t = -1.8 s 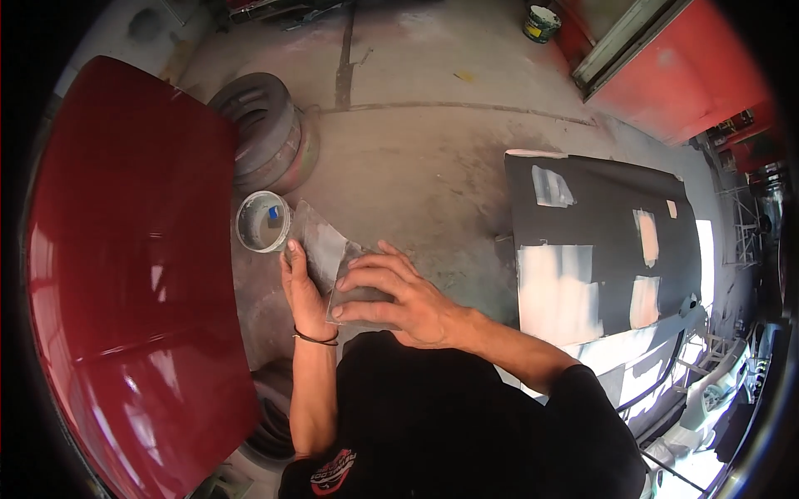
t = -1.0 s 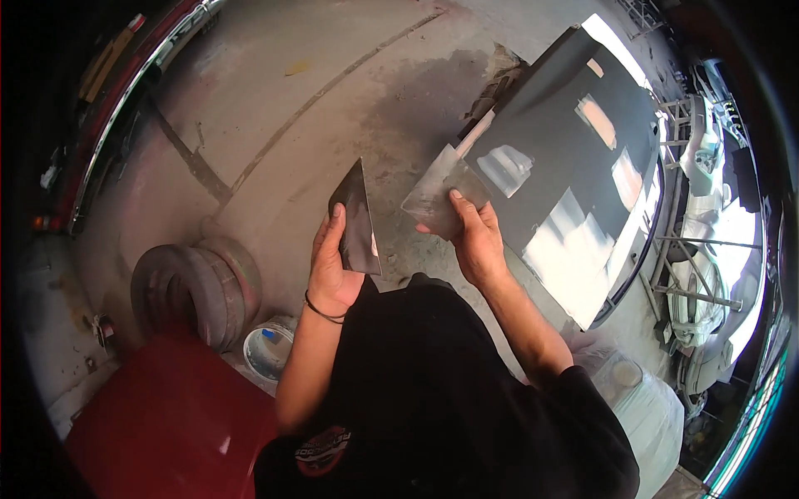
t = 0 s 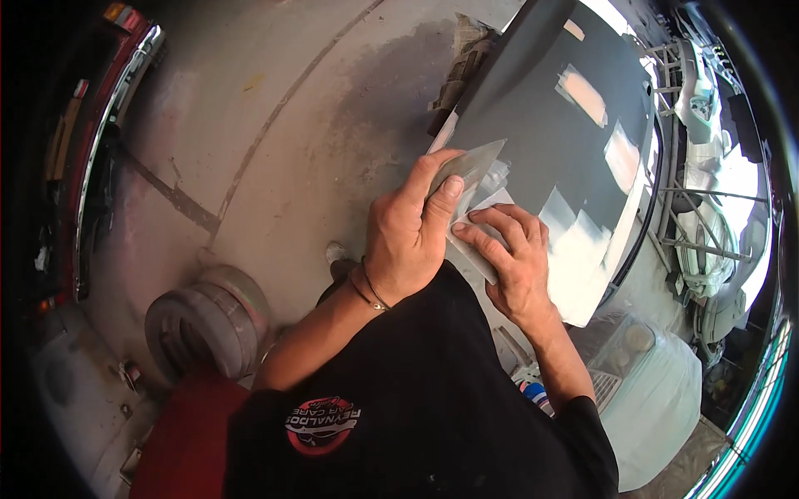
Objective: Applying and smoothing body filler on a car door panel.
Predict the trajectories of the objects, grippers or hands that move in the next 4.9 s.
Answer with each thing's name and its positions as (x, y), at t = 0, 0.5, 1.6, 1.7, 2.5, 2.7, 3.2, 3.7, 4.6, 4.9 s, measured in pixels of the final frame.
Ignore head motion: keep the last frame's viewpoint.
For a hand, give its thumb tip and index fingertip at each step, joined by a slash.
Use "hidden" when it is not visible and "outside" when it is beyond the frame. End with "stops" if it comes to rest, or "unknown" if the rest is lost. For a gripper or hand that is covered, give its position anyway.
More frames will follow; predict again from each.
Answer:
large metal filler spreader: (468, 175) (428, 250) (426, 246) (425, 246) (416, 247) (414, 246) (412, 247) (364, 206) (281, 140) (283, 125)
small metal filler spreader: (481, 236) (504, 189) (493, 161) (490, 161) (499, 238) (497, 201) (487, 219) (418, 235) (330, 135) (308, 126)
left hand: (452, 171)/(452, 152) (400, 231)/(405, 222) (407, 220)/(418, 213) (407, 220)/(417, 213) (393, 222)/(418, 219) (392, 221)/(418, 217) (391, 222)/(416, 216) (341, 195)/(370, 192) (264, 126)/(269, 134) (277, 115)/(275, 117)
right hand: (500, 258)/(467, 223) (518, 190)/(501, 178) (511, 174)/(501, 159) (507, 178)/(497, 163) (513, 239)/(503, 223) (509, 212)/(501, 196) (505, 231)/(493, 210) (434, 259)/(397, 233) (351, 170)/(310, 127) (315, 149)/(289, 126)

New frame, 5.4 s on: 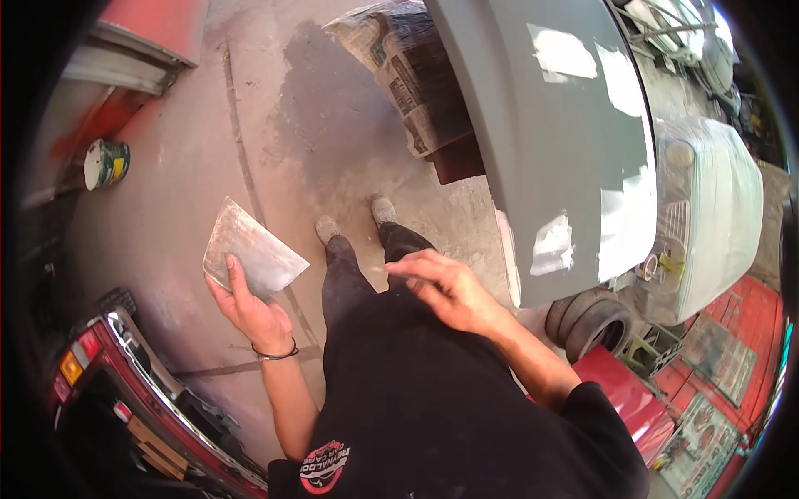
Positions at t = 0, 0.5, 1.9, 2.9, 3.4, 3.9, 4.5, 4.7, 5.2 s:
large metal filler spreader: (251, 251) (250, 246) (243, 191) (434, 48) (434, 3) (424, 29) stops
small metal filler spreader: (403, 277) (526, 204) (532, 176) (431, 93) (448, 106) (484, 108) (491, 125) (457, 122) (467, 127)
left hand: (230, 261)/(220, 246) (232, 245)/(232, 229) (228, 181)/(231, 170) (438, 33)/(447, 38) outside (426, 14)/(433, 23) stops
right hand: (417, 286)/(398, 268) (528, 218)/(531, 200) (529, 196)/(540, 174) (399, 115)/(426, 64) (439, 127)/(464, 91) (481, 122)/(493, 106) (480, 139)/(498, 118) (452, 141)/(477, 113) (463, 143)/(481, 121)

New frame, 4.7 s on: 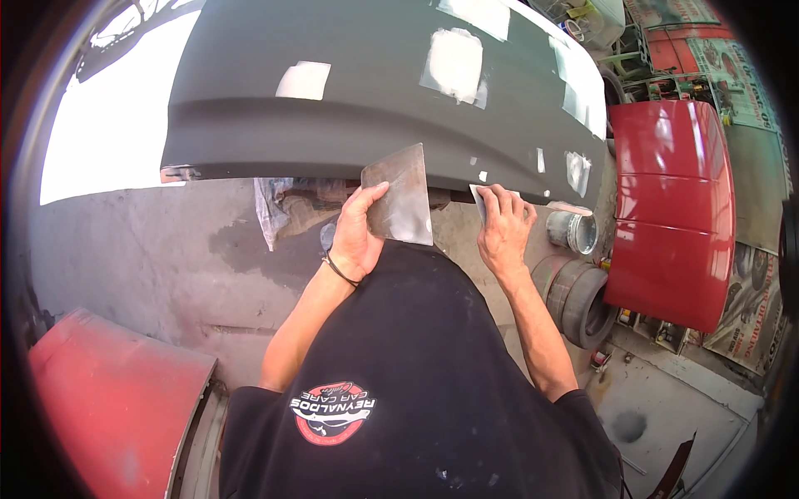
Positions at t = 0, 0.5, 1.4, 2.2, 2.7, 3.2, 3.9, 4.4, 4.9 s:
large metal filler spreader: (398, 195) (396, 195) (397, 196) (452, 215) (489, 274) (494, 280) (510, 282) (501, 270) (495, 275)
small metal filler spreader: (481, 203) (489, 198) (476, 209) (474, 320) (548, 296) (523, 303) (514, 297) (522, 319) (530, 274)
left hand: (382, 185)/(387, 179) (379, 185)/(385, 180) (375, 187)/(387, 179) (442, 213)/(461, 235) (478, 274)/(483, 248) (476, 291)/(472, 264) (511, 292)/(503, 269) (496, 274)/(490, 249) (489, 266)/(486, 248)
right hand: (493, 215)/(484, 186) (501, 210)/(490, 186) (489, 223)/(481, 197) (466, 327)/(474, 324) (563, 290)/(550, 274) (532, 287)/(517, 289) (513, 302)/(509, 293) (513, 332)/(520, 336) (525, 293)/(525, 285)

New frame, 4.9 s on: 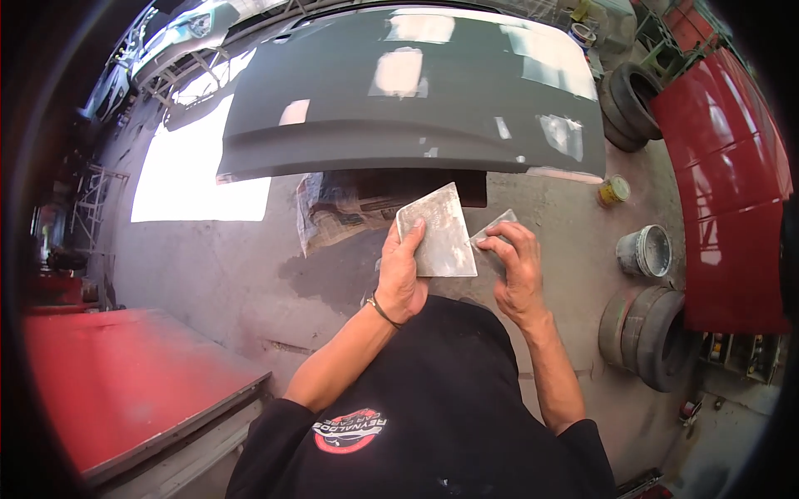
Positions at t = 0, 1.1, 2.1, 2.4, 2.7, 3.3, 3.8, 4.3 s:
large metal filler spreader: (438, 233) (257, 150) (207, 160) (260, 206) (271, 205) (203, 166) (223, 115) (223, 121)
small metal filler spreader: (496, 237) (301, 179) (281, 101) (263, 65) (260, 72) (298, 30) (292, 39) (291, 43)
left hand: (420, 217)/(426, 206) (244, 146)/(249, 138) (198, 171)/(199, 164) (247, 203)/(260, 201) (259, 203)/(276, 200) (195, 164)/(208, 155) (219, 111)/(233, 106) (221, 113)/(239, 107)
right hand: (503, 267)/(483, 246) (314, 208)/(285, 185) (300, 97)/(270, 105) (266, 64)/(257, 68) (261, 69)/(259, 72) (298, 32)/(297, 30) (292, 39)/(294, 39) (293, 43)/(295, 41)

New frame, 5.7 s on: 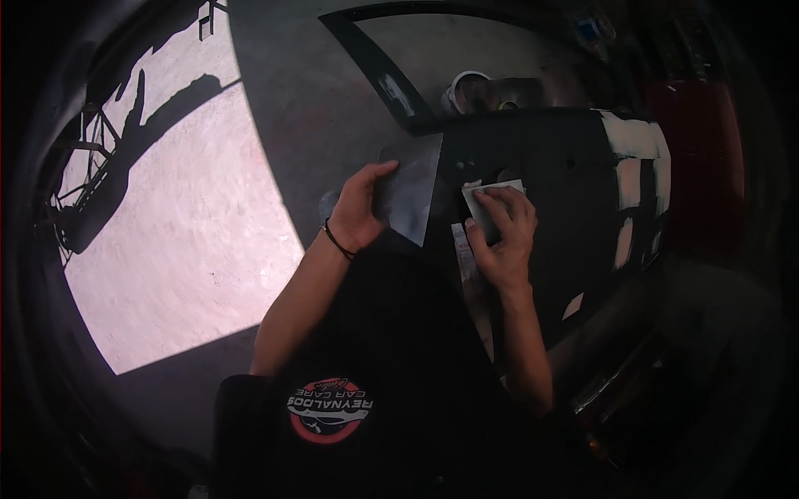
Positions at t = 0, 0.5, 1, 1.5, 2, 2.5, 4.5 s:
small metal filler spreader: (492, 205) (491, 215) (492, 204) (490, 201) (490, 208) (495, 209) (481, 192)

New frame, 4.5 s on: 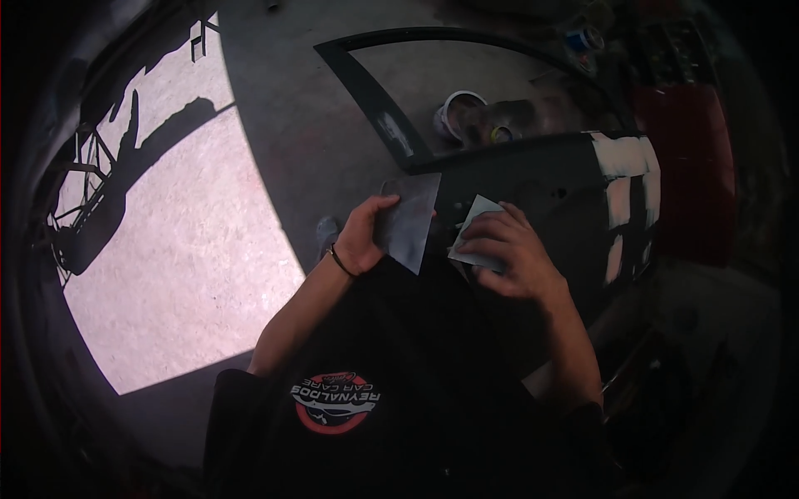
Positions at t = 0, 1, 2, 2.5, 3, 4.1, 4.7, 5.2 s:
large metal filler spreader: (408, 221) (403, 216) (275, 246) (253, 463) outside outside (483, 493) (550, 471)
small metal filler spreader: (477, 232) (490, 234) (358, 389) (295, 452) outside outside (467, 445) (539, 422)
left hand: (392, 196)/(425, 199) (390, 193)/(424, 197) (273, 264)/(269, 235) (250, 477)/(239, 462) (322, 498)/(324, 498) outside (489, 491)/(480, 489) (550, 473)/(546, 472)
right hand: (483, 271)/(467, 249) (474, 243)/(478, 227) (317, 284)/(293, 268) (334, 446)/(313, 460) (377, 490)/outside outside (469, 451)/(468, 445) (540, 427)/(538, 423)

